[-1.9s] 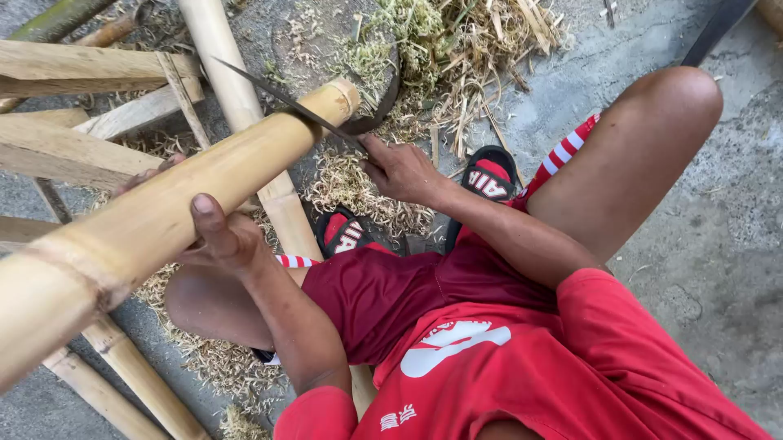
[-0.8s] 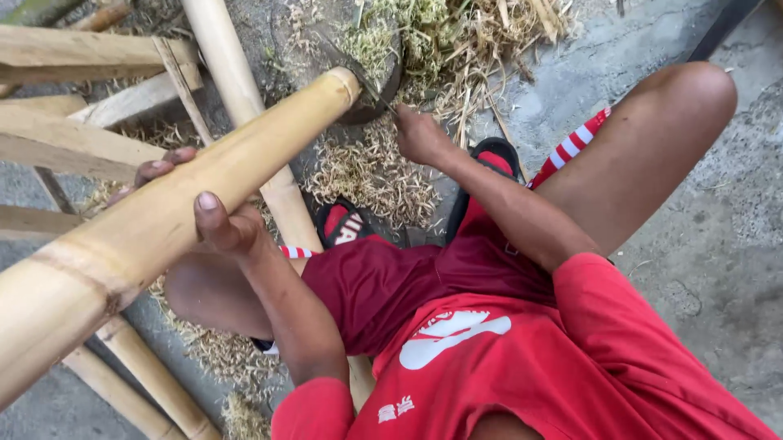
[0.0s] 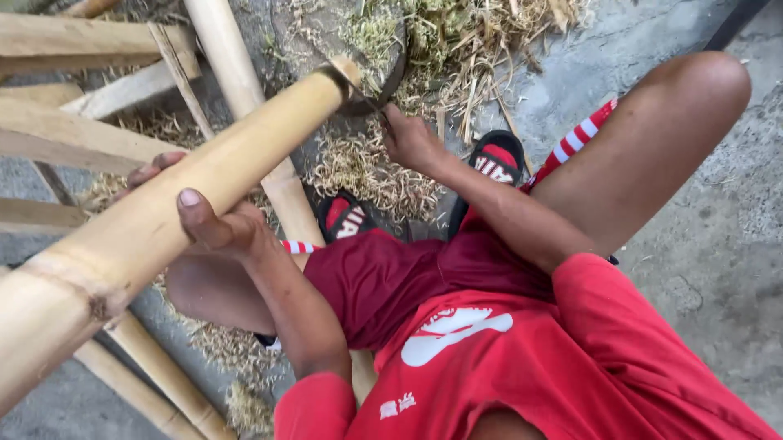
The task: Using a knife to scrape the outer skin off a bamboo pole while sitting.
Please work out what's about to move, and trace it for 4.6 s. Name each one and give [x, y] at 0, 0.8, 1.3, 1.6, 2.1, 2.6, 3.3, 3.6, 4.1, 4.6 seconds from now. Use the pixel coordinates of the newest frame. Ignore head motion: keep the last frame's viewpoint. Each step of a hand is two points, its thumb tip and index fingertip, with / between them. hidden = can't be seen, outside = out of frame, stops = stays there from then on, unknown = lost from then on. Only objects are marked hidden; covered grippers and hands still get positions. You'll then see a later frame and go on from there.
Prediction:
thick bamboo pole with green streaks: [171, 205] [169, 208] [169, 212] [170, 207] [166, 211] [164, 210] [170, 222] [167, 218] [164, 210] [174, 220]
long dark knife: [346, 83] [294, 118] [347, 78] [356, 72] [311, 104] [341, 90] [333, 99] [326, 101] [352, 80] [321, 99]
left hand: [189, 195]/[109, 188] [192, 191]/[110, 195] [197, 200]/[113, 190] [195, 195]/[110, 190] [185, 201]/[110, 194] [168, 191]/[129, 190] [188, 197]/[139, 191] [186, 191]/[132, 193] [185, 218]/[106, 192] [216, 229]/[124, 205]
right hand: [390, 131]/[389, 119] [377, 145]/[376, 147] [399, 128]/[396, 110] [401, 122]/[399, 112] [377, 146]/[371, 134] [386, 131]/[385, 121] [386, 147]/[388, 135] [386, 151]/[389, 141] [400, 126]/[404, 119] [384, 147]/[386, 135]

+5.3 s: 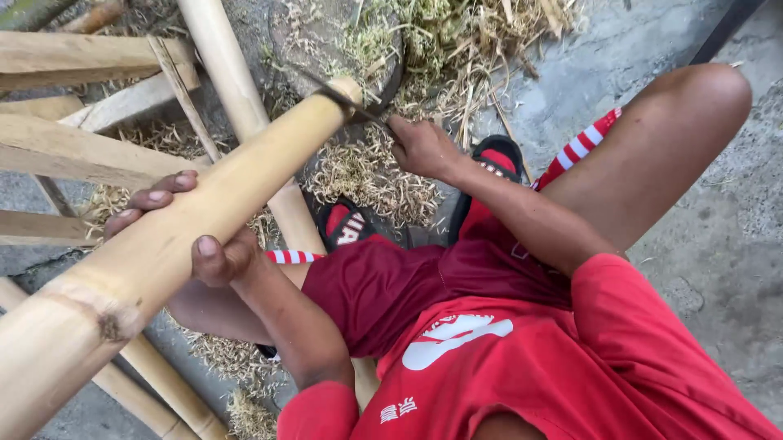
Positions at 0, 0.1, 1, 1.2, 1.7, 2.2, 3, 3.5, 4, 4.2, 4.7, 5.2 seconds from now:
long dark knife: [343, 99] [355, 92] [337, 96] [344, 91] [308, 127] [354, 90] [313, 120] [358, 85] [315, 111] [320, 105] [353, 81] [303, 120]
left hand: [203, 237]/[119, 218] [201, 230]/[118, 215] [194, 227]/[114, 213] [193, 227]/[112, 218] [199, 223]/[120, 216] [205, 224]/[120, 217] [201, 237]/[123, 217] [200, 234]/[116, 223] [195, 222]/[109, 218] [190, 219]/[107, 212] [190, 221]/[107, 214] [183, 218]/[103, 212]
right hand: [399, 145]/[400, 134] [400, 141]/[400, 125] [388, 147]/[389, 134] [392, 140]/[397, 129] [386, 154]/[384, 150] [399, 142]/[399, 133] [386, 162]/[380, 146] [410, 134]/[405, 133] [382, 156]/[380, 141] [383, 152]/[384, 141] [397, 136]/[398, 121] [377, 156]/[375, 145]

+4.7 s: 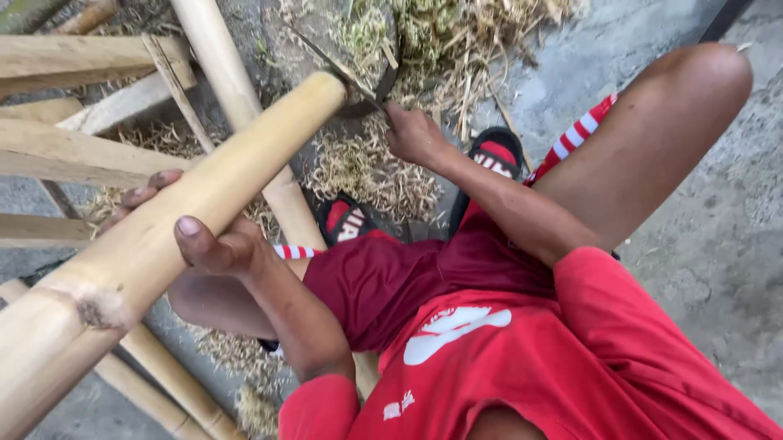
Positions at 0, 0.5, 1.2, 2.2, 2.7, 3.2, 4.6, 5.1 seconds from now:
long dark knife: [346, 77] [297, 117] [318, 95] [354, 81] [312, 105] [329, 88] [298, 115] [351, 78]
left hand: [184, 220]/[102, 216] [176, 218]/[98, 214] [171, 220]/[102, 219] [172, 221]/[112, 215] [174, 219]/[104, 214] [166, 215]/[102, 212] [183, 216]/[104, 215] [178, 219]/[101, 212]
right hand: [392, 131]/[393, 116] [373, 151]/[371, 140] [381, 142]/[382, 139] [399, 132]/[400, 124] [380, 149]/[378, 135] [385, 141]/[381, 132] [375, 150]/[373, 137] [402, 131]/[396, 127]

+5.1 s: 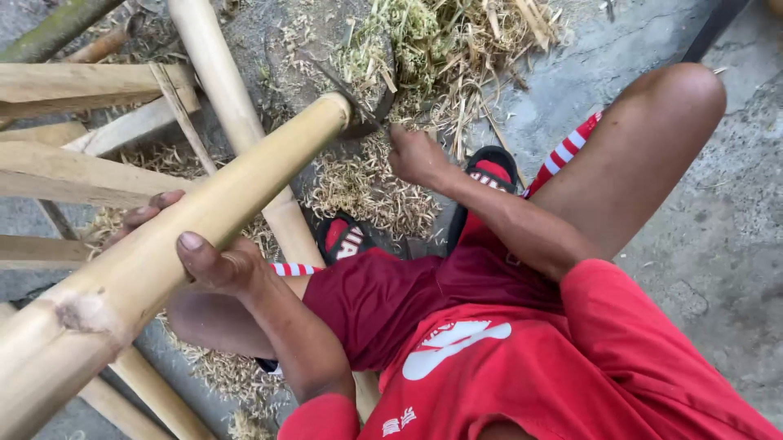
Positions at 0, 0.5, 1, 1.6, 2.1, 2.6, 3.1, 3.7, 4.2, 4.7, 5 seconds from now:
long dark knife: [355, 100] [314, 126] [330, 116] [340, 110] [292, 148] [366, 108] [311, 123] [329, 120] [346, 105] [331, 114] [363, 103]
left hand: [187, 234]/[112, 227] [182, 226]/[110, 227] [182, 226]/[112, 231] [178, 227]/[116, 231] [180, 230]/[117, 227] [182, 233]/[118, 230] [182, 234]/[117, 229] [177, 226]/[130, 223] [170, 227]/[132, 217] [171, 225]/[133, 215] [164, 224]/[146, 206]
right hand: [403, 150]/[398, 147] [375, 166]/[376, 163] [384, 164]/[381, 152] [388, 162]/[386, 154] [368, 179]/[368, 168] [403, 145]/[398, 138] [381, 166]/[381, 151] [382, 165]/[382, 155] [395, 154]/[389, 150] [380, 164]/[380, 151] [403, 148]/[404, 137]

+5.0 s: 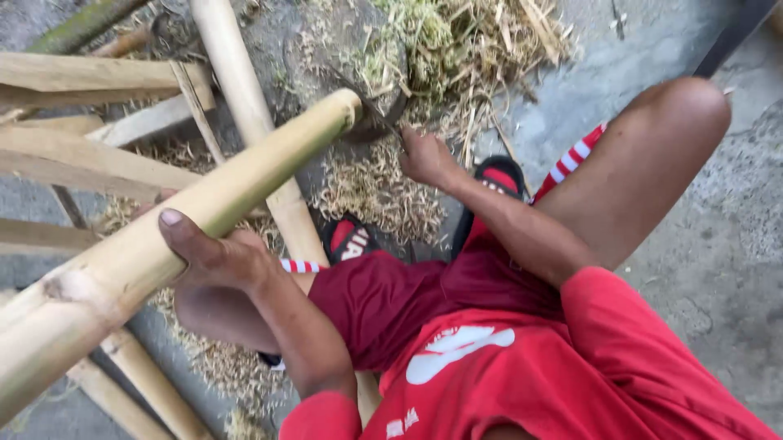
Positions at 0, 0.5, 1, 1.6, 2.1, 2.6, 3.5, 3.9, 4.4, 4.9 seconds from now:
thick bamboo pole with green streaks: [174, 222] [189, 233] [183, 240] [186, 233] [187, 235] [186, 238] [191, 229] stops
long dark knife: [371, 106] [302, 144] [343, 116] [356, 115] [318, 142] [346, 120] [363, 114] [373, 116] [361, 118] [306, 149]
left hand: [173, 213]/[155, 196] [198, 234]/[124, 231] [195, 234]/[145, 224] [191, 228]/[143, 215] [184, 235]/[144, 219] [185, 231]/[142, 224] [179, 231]/[148, 215] [182, 239]/[152, 220] [185, 232]/[150, 226] [191, 223]/[155, 217]
right hand: [408, 152]/[410, 141] [371, 180]/[371, 169] [396, 163]/[391, 160] [394, 157]/[390, 147] [386, 173]/[388, 168] [392, 168]/[393, 159] [401, 162]/[404, 158] [407, 153]/[412, 150] [401, 168]/[404, 158] [379, 185]/[379, 174]

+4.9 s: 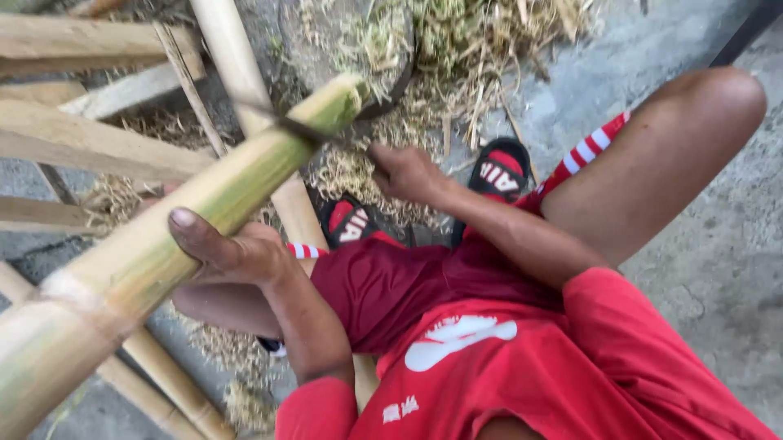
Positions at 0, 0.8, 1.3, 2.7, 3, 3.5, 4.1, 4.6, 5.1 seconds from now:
thick bamboo pole with green streaks: [181, 222] [180, 227] [177, 213] [186, 232] [187, 235] [184, 239] [186, 226] [186, 240] [190, 232]
long dark knife: [302, 131] [353, 95] [381, 98] [291, 142] [296, 145] [336, 104] [316, 118] [338, 101] [304, 131]
left hand: [181, 214]/[143, 207] [181, 219]/[147, 217] [169, 233]/[135, 209] [191, 234]/[110, 232] [207, 236]/[118, 229] [204, 245]/[121, 233] [201, 231]/[114, 220] [209, 233]/[132, 226] [207, 230]/[122, 227]
right hand: [378, 169]/[379, 158] [402, 146]/[404, 139] [414, 141]/[417, 129] [363, 181]/[368, 168] [362, 178]/[366, 171] [387, 151]/[392, 139] [375, 159]/[378, 149] [386, 149]/[392, 144] [365, 170]/[370, 160]

